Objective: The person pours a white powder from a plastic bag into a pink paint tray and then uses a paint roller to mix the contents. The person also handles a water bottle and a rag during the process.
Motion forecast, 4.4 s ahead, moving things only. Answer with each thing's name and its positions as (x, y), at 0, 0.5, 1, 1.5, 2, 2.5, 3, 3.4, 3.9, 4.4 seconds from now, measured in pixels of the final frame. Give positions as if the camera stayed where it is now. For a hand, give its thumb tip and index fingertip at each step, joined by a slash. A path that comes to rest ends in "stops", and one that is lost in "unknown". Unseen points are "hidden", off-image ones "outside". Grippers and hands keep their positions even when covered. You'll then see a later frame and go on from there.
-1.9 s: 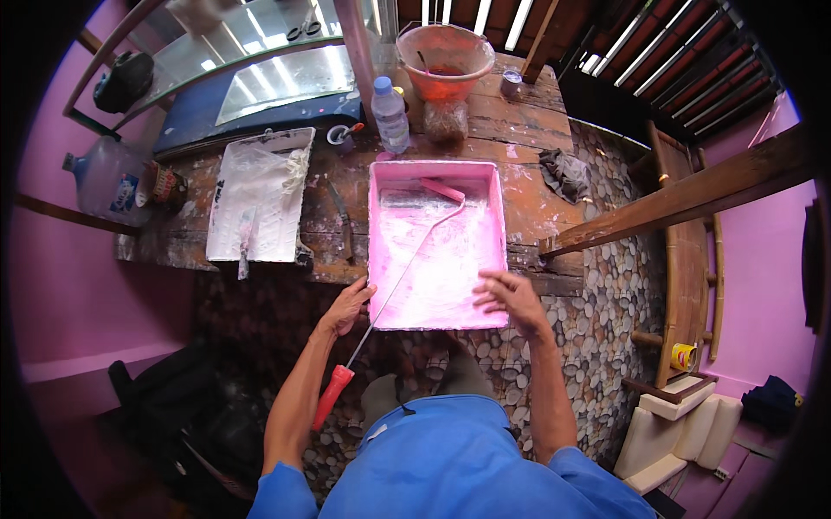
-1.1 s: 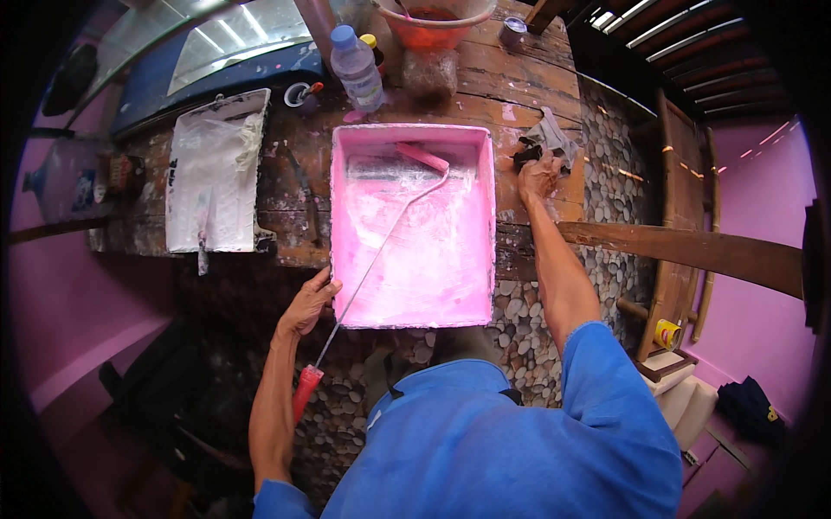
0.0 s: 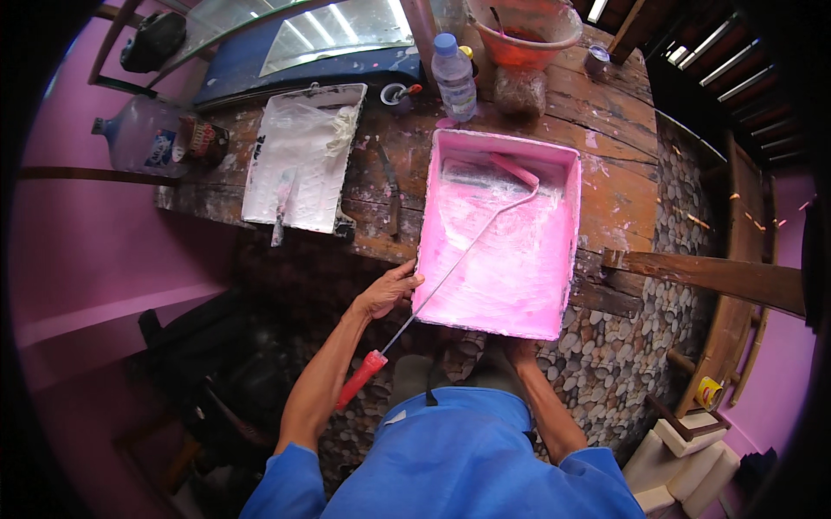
pink paint tray: (499, 234) (513, 225) stops
paint roller with red handle: (443, 280) (443, 280) (443, 280) (458, 264) (455, 291) (434, 287) stops
clear plastic bag with white contents: (327, 132) (327, 132) (327, 132) (327, 132) (327, 132) (327, 132) (327, 132) (353, 126) (299, 113) (439, 132)
left hand: (422, 277)/(427, 259) (441, 263)/(446, 246) (439, 260)/(441, 251) (402, 330)/(393, 318) (384, 357)/(373, 352) (343, 325)/(341, 309) (316, 191)/(312, 187) (354, 118)/(344, 124) (306, 117)/(305, 115) (398, 183)/(398, 159)
right hand: (501, 329)/(504, 317) (484, 304)/(491, 290) (503, 344)/(520, 333) (556, 333)/(549, 326) (547, 333)/(542, 331) (548, 333)/(544, 332) (547, 372)/(544, 372) (511, 425)/(513, 424) (487, 333)/(497, 323) (418, 192)/(428, 148)

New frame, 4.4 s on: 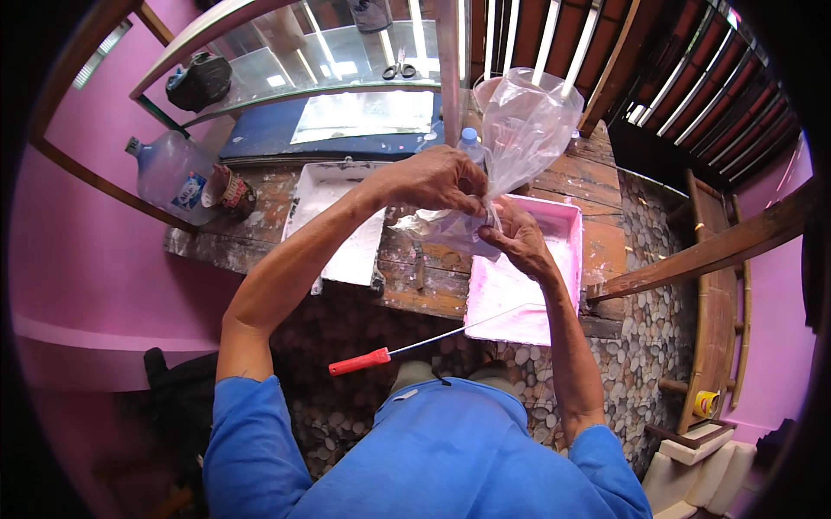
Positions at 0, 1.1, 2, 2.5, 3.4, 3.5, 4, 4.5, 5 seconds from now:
clear plastic bag with white contents: (497, 188) (589, 220) (564, 215) (576, 201) (564, 206) (556, 205) (553, 199) (553, 200) (552, 193)
left hand: (483, 215)/(475, 204) (524, 242)/(545, 246) (555, 259)/(543, 252) (529, 216)/(524, 212) (537, 187)/(535, 183) (538, 193)/(535, 188) (535, 189)/(530, 189) (539, 190)/(537, 187) (540, 189)/(536, 184)
right hand: (483, 228)/(481, 203) (585, 233)/(579, 231) (560, 213)/(554, 219) (559, 204)/(554, 213) (562, 200)/(565, 208) (561, 198)/(564, 208) (559, 193)/(564, 195) (559, 198)/(558, 194) (558, 189)/(563, 197)

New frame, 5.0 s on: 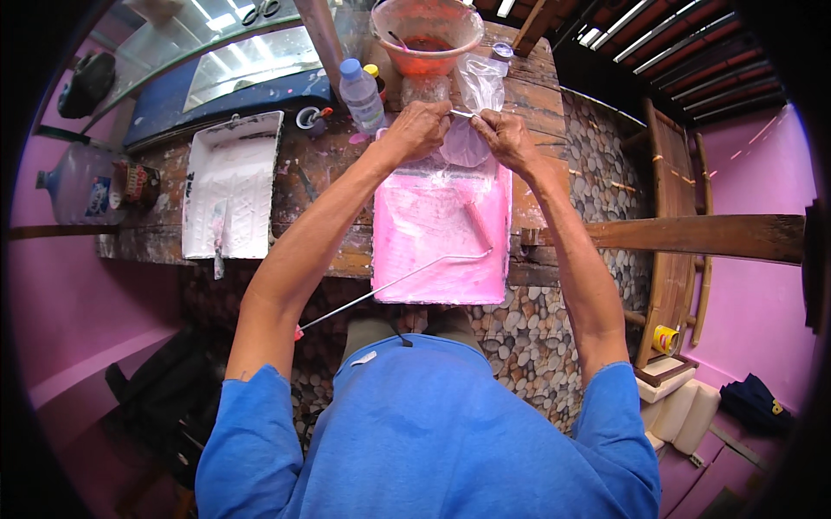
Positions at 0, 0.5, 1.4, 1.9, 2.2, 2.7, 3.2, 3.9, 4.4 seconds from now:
clear plastic bag with white contents: (467, 126) (471, 128) (467, 123) (471, 128) (473, 129) (479, 126) (480, 121) (474, 115) (476, 109)
left hand: (451, 121)/(447, 115) (453, 118)/(451, 116) (453, 117)/(448, 116) (471, 146)/(461, 127) (472, 144)/(465, 132) (472, 127)/(472, 121) (475, 121)/(467, 105) (488, 144)/(467, 119) (488, 139)/(478, 122)
right hand: (475, 121)/(484, 129) (486, 143)/(484, 124) (488, 126)/(476, 113) (478, 138)/(475, 127) (474, 134)/(475, 128) (485, 140)/(481, 132) (482, 130)/(481, 126) (473, 124)/(469, 114) (476, 117)/(477, 112)

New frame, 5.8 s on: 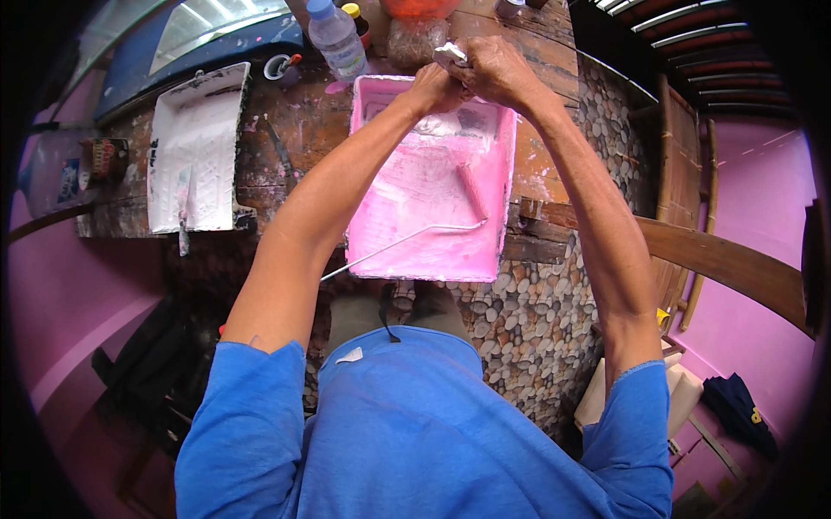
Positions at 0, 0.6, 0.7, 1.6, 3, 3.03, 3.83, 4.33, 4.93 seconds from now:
clear plastic bag with white contents: (452, 57) (483, 83) (486, 98) (507, 124) (496, 127) (496, 127) (497, 92) stops
left hand: (474, 93)/(471, 78) (461, 106)/(506, 126) (469, 105)/(507, 119) (485, 111)/(508, 130) (479, 128)/(496, 131) (480, 130)/(488, 132) (449, 58)/(444, 69) (458, 94)/(449, 85) (480, 90)/(464, 75)
right hand: (448, 65)/(461, 63) (480, 85)/(489, 77) (485, 101)/(495, 96) (515, 145)/(520, 134) (514, 139)/(513, 135) (514, 139)/(512, 135) (522, 112)/(526, 119) (519, 104)/(515, 107) (509, 105)/(508, 95)

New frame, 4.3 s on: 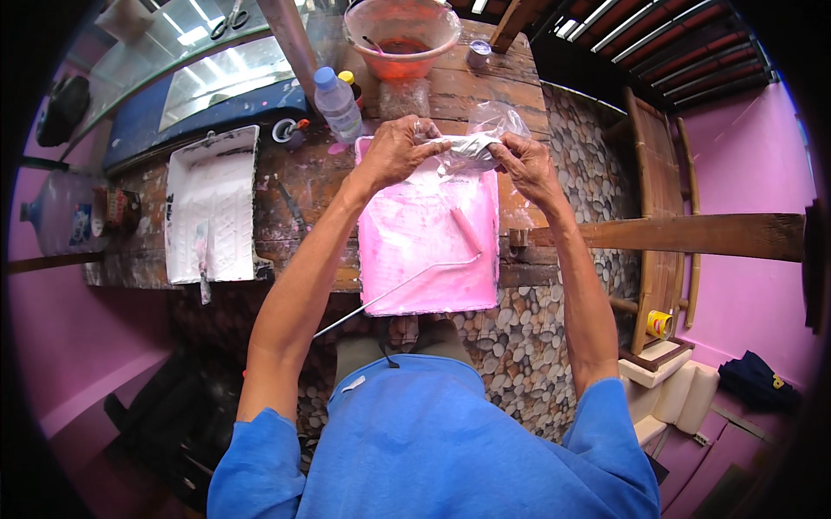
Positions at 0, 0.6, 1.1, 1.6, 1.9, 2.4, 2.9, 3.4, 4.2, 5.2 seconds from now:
clear plastic bag with white contents: (473, 144) (475, 140) (463, 137) (457, 134) (458, 136) (459, 136) (457, 141) (456, 134) (470, 225) (480, 220)
left hand: (445, 147)/(436, 140) (462, 142)/(448, 130) (452, 133)/(441, 125) (438, 128)/(438, 121) (442, 133)/(436, 128) (454, 135)/(451, 129) (456, 126)/(439, 124) (448, 110)/(435, 119) (451, 204)/(451, 200) (463, 232)/(464, 222)
right hand: (495, 148)/(492, 152) (487, 151)/(485, 142) (484, 149)/(481, 144) (477, 146)/(474, 139) (475, 143)/(474, 139) (470, 138)/(472, 139) (463, 132)/(471, 134) (481, 141)/(477, 129) (484, 260)/(480, 250) (492, 224)/(494, 217)

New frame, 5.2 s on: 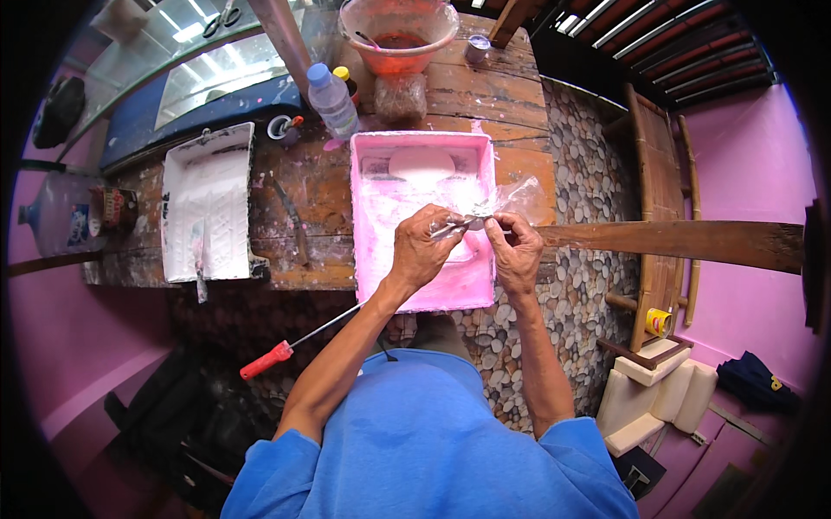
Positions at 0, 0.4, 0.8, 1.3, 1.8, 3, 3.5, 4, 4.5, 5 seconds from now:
clear plastic bag with white contents: (476, 219) (478, 221) (478, 227) (474, 222) (468, 241) stops
left hand: (459, 232)/(460, 221) (451, 240)/(451, 232) (455, 246)/(450, 234) (453, 254)/(452, 246) (441, 285)/(442, 276) (432, 281)/(433, 284) stops
right hand: (489, 223)/(490, 216) (494, 232)/(494, 227) (484, 241)/(486, 236) (474, 253)/(476, 248) (464, 287)/(462, 286) (449, 289)/(450, 287) (450, 282)/(452, 279) (450, 283)/(454, 275) (450, 280)/(454, 271) (453, 277)/(456, 265)

